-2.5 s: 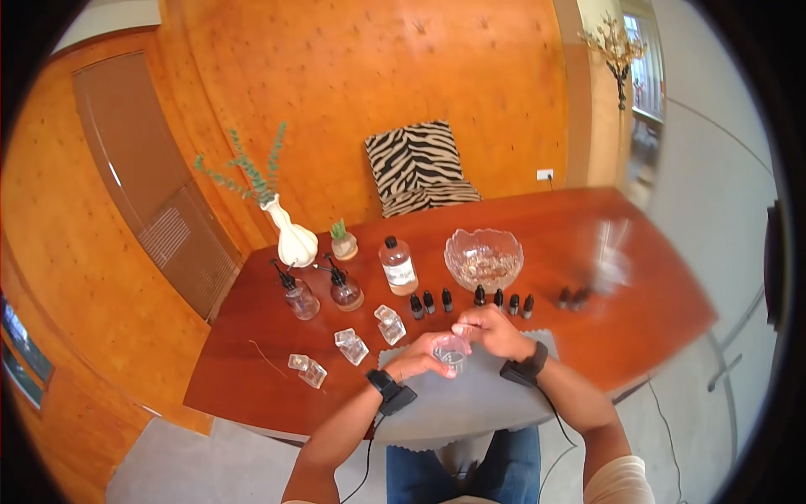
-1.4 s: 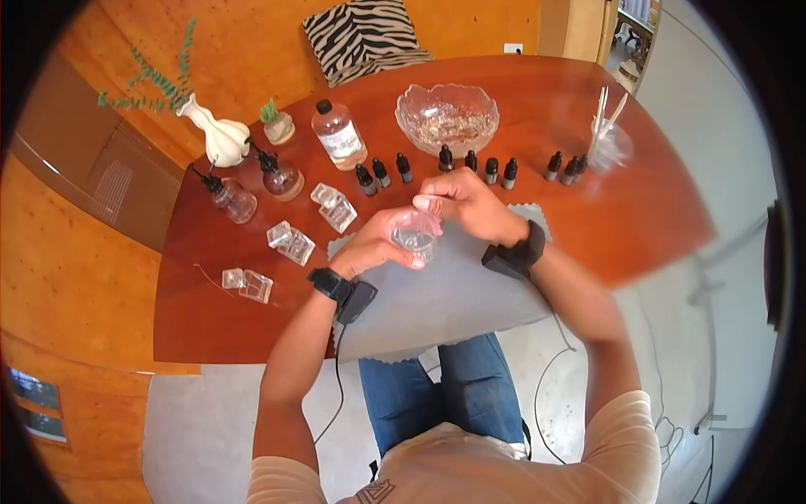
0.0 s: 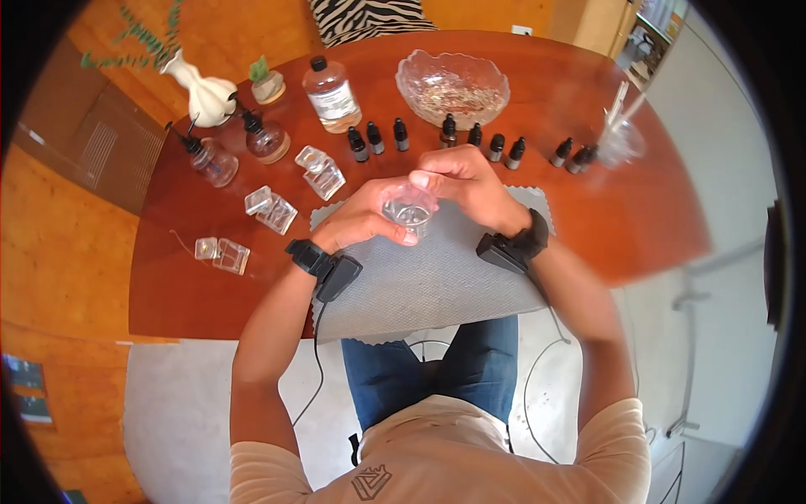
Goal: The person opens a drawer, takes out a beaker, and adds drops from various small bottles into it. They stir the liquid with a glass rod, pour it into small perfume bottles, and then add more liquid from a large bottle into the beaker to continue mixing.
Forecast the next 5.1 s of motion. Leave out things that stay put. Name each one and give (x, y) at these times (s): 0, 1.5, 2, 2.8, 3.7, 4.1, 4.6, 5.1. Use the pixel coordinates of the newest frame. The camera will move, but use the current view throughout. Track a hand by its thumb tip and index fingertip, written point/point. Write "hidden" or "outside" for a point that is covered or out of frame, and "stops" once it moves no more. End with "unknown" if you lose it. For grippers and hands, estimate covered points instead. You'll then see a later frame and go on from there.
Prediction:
left hand: (414, 244)/(433, 206) (409, 240)/(418, 168) (334, 299)/(330, 270) (347, 278)/(339, 257) stops

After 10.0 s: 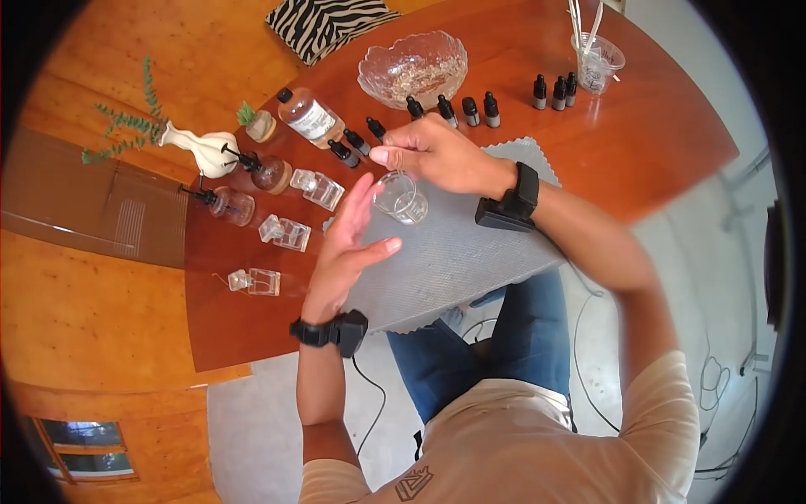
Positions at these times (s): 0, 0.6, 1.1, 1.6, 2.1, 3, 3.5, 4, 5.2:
clear glass stirring rod: (395, 173) (393, 179) (396, 171) (391, 177) (387, 188) (384, 189) (385, 183) (382, 178) (395, 177)
left hand: (403, 245)/(370, 177) (417, 219)/(407, 181) stops
right hand: (372, 156)/(406, 168) (373, 163)/(406, 172) (375, 159)/(408, 172) (373, 165)/(408, 173) (375, 173)/(396, 181) (369, 175)/(395, 181) (369, 165)/(397, 176) (370, 164)/(393, 176) (374, 162)/(398, 171)

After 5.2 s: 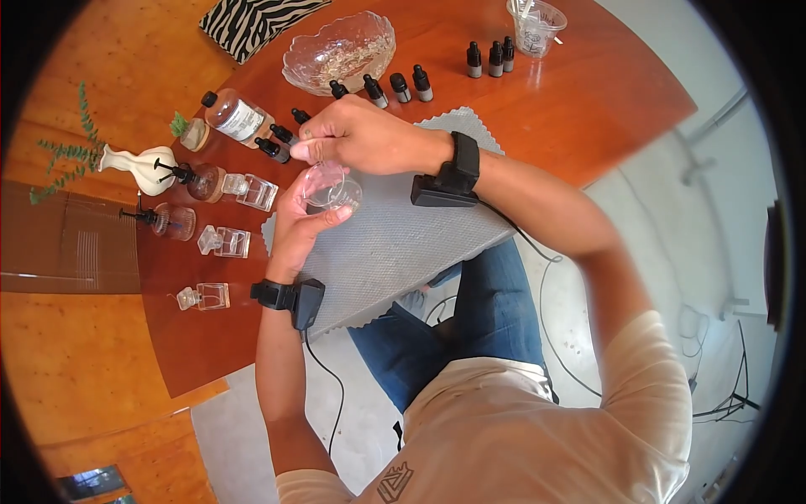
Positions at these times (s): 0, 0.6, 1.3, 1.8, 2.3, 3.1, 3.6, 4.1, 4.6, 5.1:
left hand: (351, 210)/(336, 168) (351, 209)/(338, 174) (350, 210)/(338, 172) (350, 210)/(338, 170) (343, 217)/(325, 158) (305, 208)/(304, 172) stops

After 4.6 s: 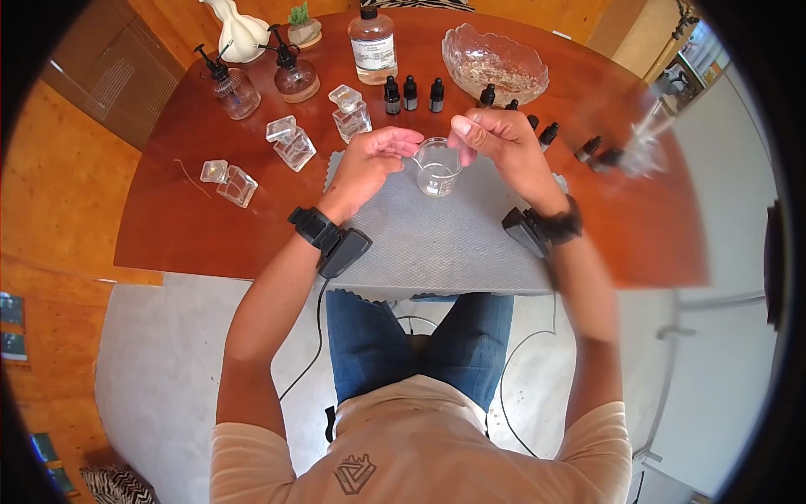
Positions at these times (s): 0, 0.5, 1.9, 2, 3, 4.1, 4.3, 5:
left hand: (401, 164)/(420, 140) (401, 165)/(420, 139) (402, 164)/(422, 140) (401, 164)/(421, 140) (401, 165)/(422, 140) (406, 172)/(425, 140) (432, 194)/(441, 134) (451, 194)/(453, 149)
right hand: (456, 119)/(455, 147) (458, 113)/(464, 141) (455, 116)/(457, 142) (459, 115)/(462, 142) (458, 119)/(473, 145) (457, 119)/(465, 146) stops

